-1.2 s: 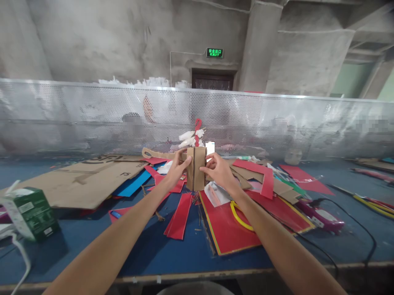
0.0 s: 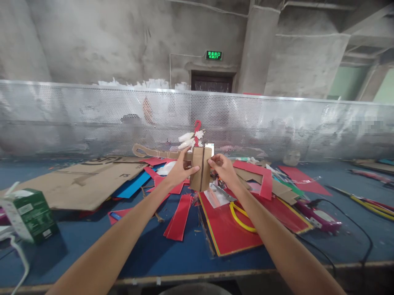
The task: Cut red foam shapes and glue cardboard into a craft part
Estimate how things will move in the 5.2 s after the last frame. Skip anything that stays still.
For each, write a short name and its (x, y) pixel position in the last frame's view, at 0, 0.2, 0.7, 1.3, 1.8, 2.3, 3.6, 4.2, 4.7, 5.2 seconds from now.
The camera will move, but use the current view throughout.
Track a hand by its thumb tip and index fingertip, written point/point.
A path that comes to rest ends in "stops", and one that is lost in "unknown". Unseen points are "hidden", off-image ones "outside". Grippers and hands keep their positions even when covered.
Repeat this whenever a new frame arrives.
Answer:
right hand: (208, 160)/(212, 161) (209, 160)/(211, 162) (208, 161)/(209, 164) (204, 166)/(208, 162) (203, 166)/(207, 162) (203, 169)/(206, 162) (205, 165)/(211, 162) (205, 165)/(209, 163) (209, 162)/(211, 159) (213, 166)/(212, 165)

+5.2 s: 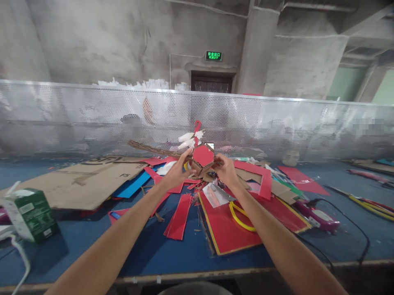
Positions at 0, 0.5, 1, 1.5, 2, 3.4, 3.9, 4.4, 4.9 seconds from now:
right hand: (213, 166)/(212, 165) (211, 165)/(210, 154) (211, 165)/(210, 155) (211, 162)/(212, 153) (204, 166)/(208, 157) (206, 163)/(208, 155) (206, 164)/(210, 156) (206, 165)/(210, 157) (205, 167)/(210, 158)

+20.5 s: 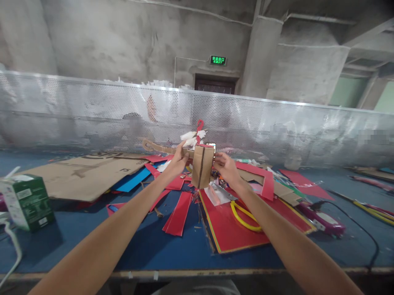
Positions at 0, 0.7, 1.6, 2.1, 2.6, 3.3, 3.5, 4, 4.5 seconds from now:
cardboard craft with hexagonal head and long handle: (203, 166) (202, 159) (206, 154) (207, 154) (207, 155) (207, 156) (207, 155) (207, 152) (214, 150)
left hand: (191, 152)/(187, 141) (188, 149)/(188, 141) (192, 154)/(193, 149) (191, 155)/(195, 154) (190, 156)/(195, 155) (190, 156)/(194, 155) (191, 156)/(195, 154) (190, 153)/(191, 151) (190, 153)/(190, 150)
right hand: (212, 164)/(213, 157) (215, 165)/(213, 164) (210, 163)/(215, 161) (211, 158)/(217, 154) (209, 159)/(217, 155) (213, 155)/(219, 156) (213, 155)/(218, 156) (209, 160)/(215, 155) (209, 162)/(218, 152)

